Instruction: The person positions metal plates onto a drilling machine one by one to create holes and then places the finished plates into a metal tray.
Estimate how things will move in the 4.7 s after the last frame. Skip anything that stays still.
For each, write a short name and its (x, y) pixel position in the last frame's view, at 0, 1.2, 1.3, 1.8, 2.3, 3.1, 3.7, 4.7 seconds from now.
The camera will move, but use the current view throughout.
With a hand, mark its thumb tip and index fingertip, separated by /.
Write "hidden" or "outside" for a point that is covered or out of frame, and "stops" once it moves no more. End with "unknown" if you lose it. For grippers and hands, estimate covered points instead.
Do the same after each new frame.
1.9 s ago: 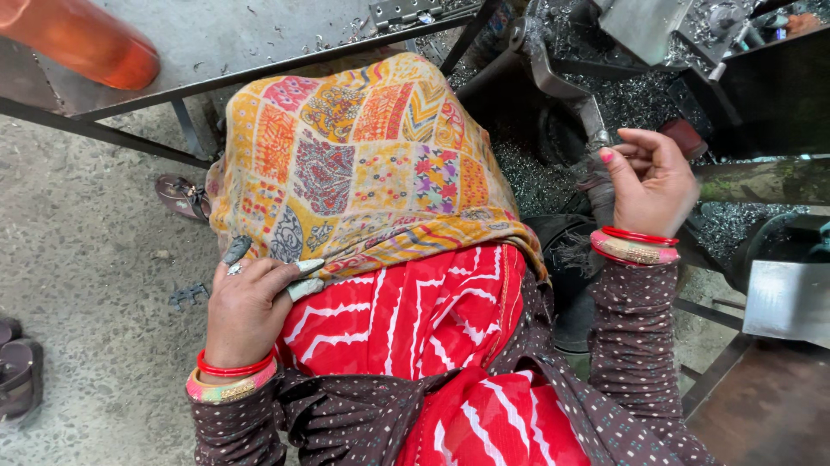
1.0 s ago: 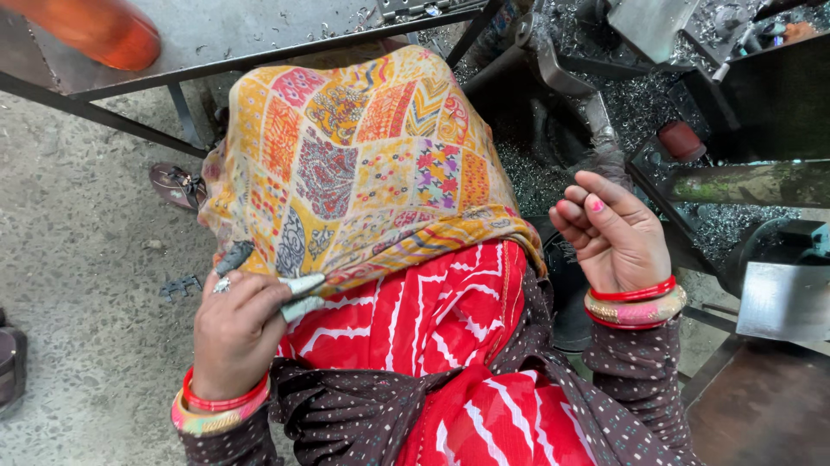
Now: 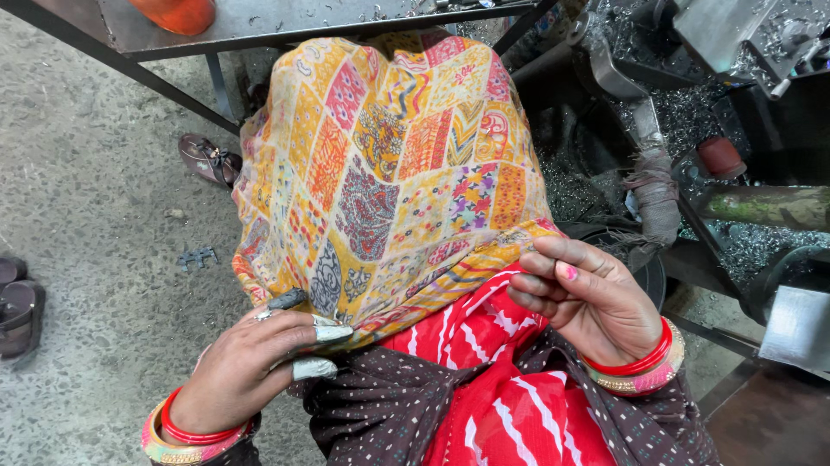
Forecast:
left hand: (299, 367)/(320, 334) (294, 378)/(311, 360) (307, 365)/(325, 355) (407, 280)/(427, 261) (423, 283)/(440, 270) (211, 293)/(203, 272) (141, 322)/(119, 308) (379, 135)/(386, 114)
right hand: (569, 271)/(542, 243) (567, 314)/(554, 285) (577, 350)/(564, 315) (602, 351)/(600, 349) (570, 329)/(577, 312) (542, 258)/(541, 244) (298, 432)/(282, 439) (384, 281)/(363, 280)

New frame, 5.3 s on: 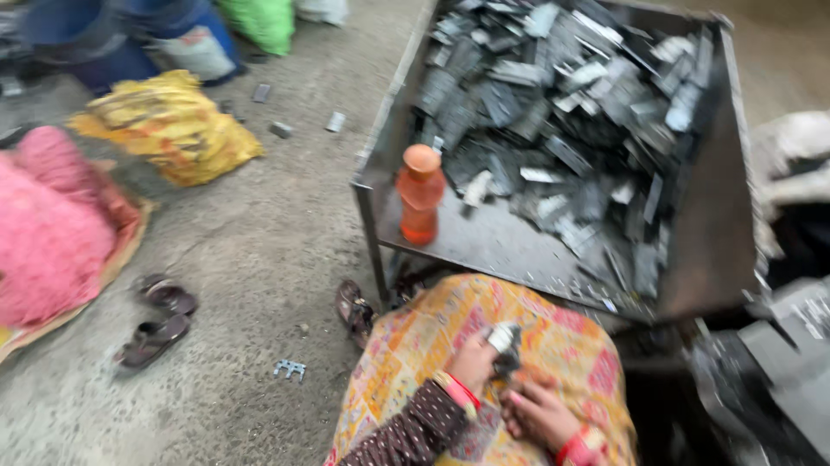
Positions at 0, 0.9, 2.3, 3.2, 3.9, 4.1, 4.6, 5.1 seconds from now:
bunch of steel hinge plates: hidden (586, 216) (554, 222) (569, 289) (535, 280) (537, 283) (530, 261) (541, 267)
left hand: (505, 335)/(516, 332) (536, 357)/(545, 354) (574, 215)/(559, 189) (592, 238)/(600, 220) (518, 232)/(515, 226) (502, 193)/(489, 172) (523, 254)/(517, 248) (503, 194)/(496, 169)
right hand: (518, 399)/(510, 399) (757, 246)/(782, 256) (737, 257)/(764, 268) (736, 259)/(764, 270) (736, 252)/(770, 262) (739, 252)/(773, 263) stops

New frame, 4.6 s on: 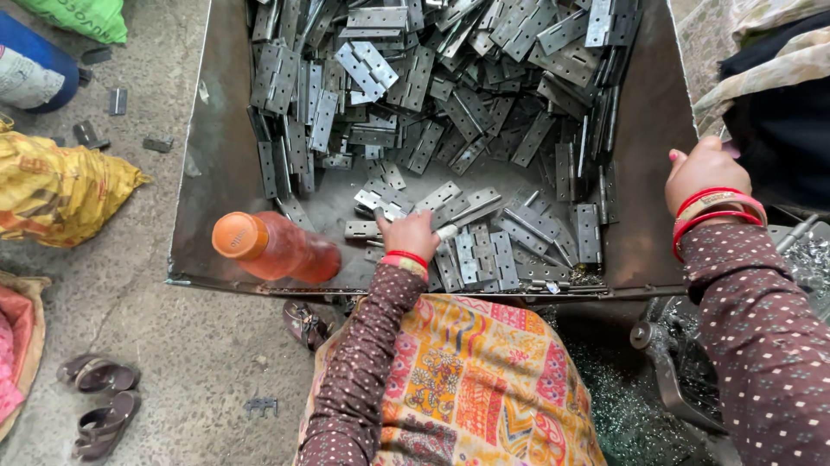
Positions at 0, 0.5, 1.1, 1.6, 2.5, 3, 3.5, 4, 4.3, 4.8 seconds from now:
steel hinge plate: hidden hidden hidden hidden hidden hidden (493, 250) (486, 254) (477, 255) (577, 348)
bunch of steel hinge plates: (441, 233) (452, 242) (452, 242) (452, 242) (448, 225) (426, 223) stops
left hand: (432, 226)/(424, 219) (393, 151)/(373, 125) (394, 181)/(375, 165) (387, 191)/(379, 178) (478, 268)/(477, 255) (481, 262)/(482, 258) (466, 251)/(468, 234) (466, 266)/(461, 247) (463, 268)/(454, 246) (557, 355)/(562, 324)
right hand: (673, 155)/(711, 158) (674, 154)/(714, 159) (678, 152)/(721, 153) (679, 147)/(723, 149) (687, 143)/(728, 146) (685, 144)/(726, 147) (692, 138)/(736, 141) (686, 132)/(731, 126) (600, 229)/(629, 193) outside

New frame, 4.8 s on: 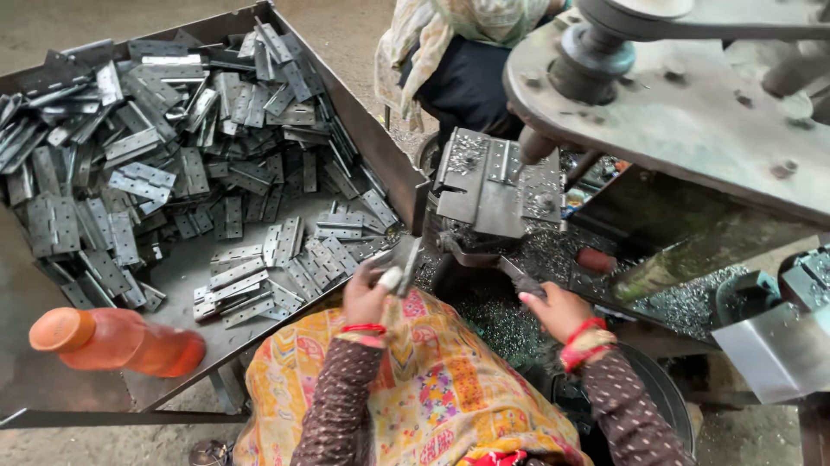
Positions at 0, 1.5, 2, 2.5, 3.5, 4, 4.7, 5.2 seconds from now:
cloth-wrapped drill lever: (534, 290) (523, 308) (519, 316) (516, 311) (508, 320) (512, 314) (502, 321) (511, 316)
steel hinge plate: (403, 263) (502, 193) (507, 190) (508, 191) (503, 182) (503, 179) (504, 163) (501, 201)
left hand: (394, 275)/(387, 256) (500, 218)/(496, 213) (500, 221)/(497, 212) (508, 226)/(497, 216) (498, 210)/(493, 206) (494, 211)/(492, 213) (494, 198)/(493, 201) (497, 240)/(495, 232)
right hand: (520, 296)/(539, 295) (510, 322)/(532, 314) (509, 327)/(531, 317) (508, 323)/(529, 317) (499, 323)/(518, 316) (504, 325)/(525, 321) (496, 331)/(515, 322) (503, 325)/(523, 322)

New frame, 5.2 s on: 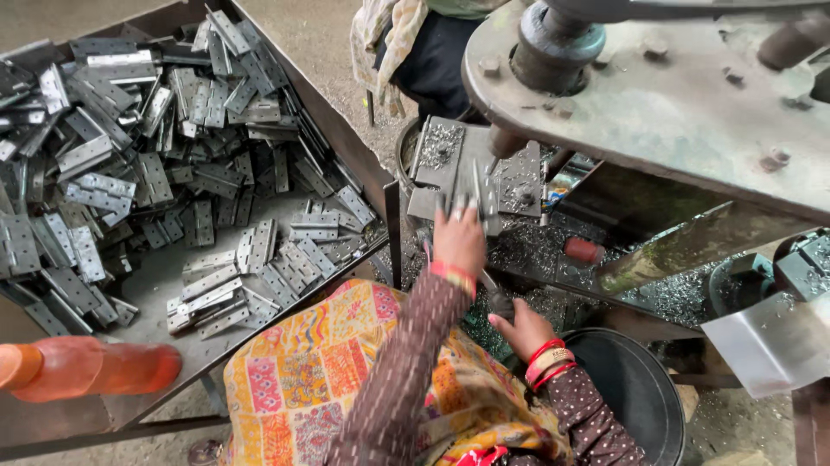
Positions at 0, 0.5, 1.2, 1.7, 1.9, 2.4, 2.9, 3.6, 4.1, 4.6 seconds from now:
cloth-wrapped drill lever: (501, 306) (504, 301) (506, 298) (496, 313) (506, 303) (496, 315) (490, 309) (501, 301) (519, 291) (517, 291)
steel hinge plate: (477, 190) (492, 199) (477, 189) (478, 181) (479, 177) (478, 170) (476, 152) (486, 144) stops
steel hinge plate: hidden hidden hidden hidden hidden hidden hidden hidden (260, 277) (290, 264)
left hand: (477, 231)/(476, 222) (487, 219)/(485, 212) (483, 215)/(472, 200) (477, 212)/(470, 200) (476, 204)/(472, 200) (478, 207)/(470, 196) (472, 198)/(468, 195) (457, 213)/(452, 206) (290, 271)/(262, 269) (287, 279)/(277, 266)
right hand: (492, 316)/(514, 310) (494, 312)/(514, 307) (495, 311)/(516, 302) (488, 323)/(509, 312) (495, 318)/(519, 312) (487, 319)/(508, 314) (483, 318)/(501, 316) (489, 314)/(510, 312) (505, 302)/(532, 297) (506, 304)/(530, 299)

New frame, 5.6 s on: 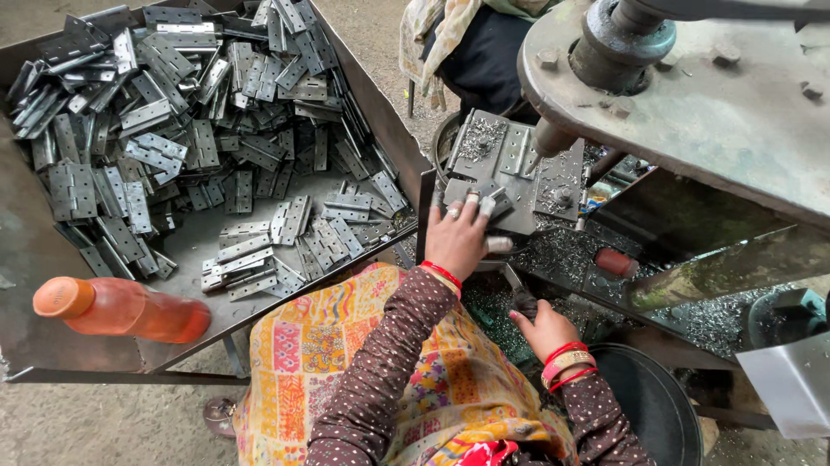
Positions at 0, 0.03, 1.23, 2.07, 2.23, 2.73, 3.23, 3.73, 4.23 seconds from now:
cloth-wrapped drill lever: (524, 303) (525, 303) (516, 319) (520, 321) (514, 323) (510, 325) (523, 309) stops
steel hinge plate: (480, 201) (479, 201) (511, 189) (516, 168) (517, 163) (518, 152) (510, 195) (505, 187) (505, 195)
left hand: (491, 234)/(481, 198) (494, 232)/(479, 197) (506, 215)/(503, 207) (510, 193)/(508, 189) (507, 194)/(507, 192) (510, 188)/(511, 188) (507, 232)/(505, 220) (522, 219)/(523, 208) (509, 220)/(496, 203)
right hand: (512, 313)/(535, 314) (513, 313)/(535, 314) (506, 327)/(531, 322) (510, 326)/(532, 326) (504, 330)/(524, 327) (502, 331)/(521, 329) (510, 319)/(533, 316) stops

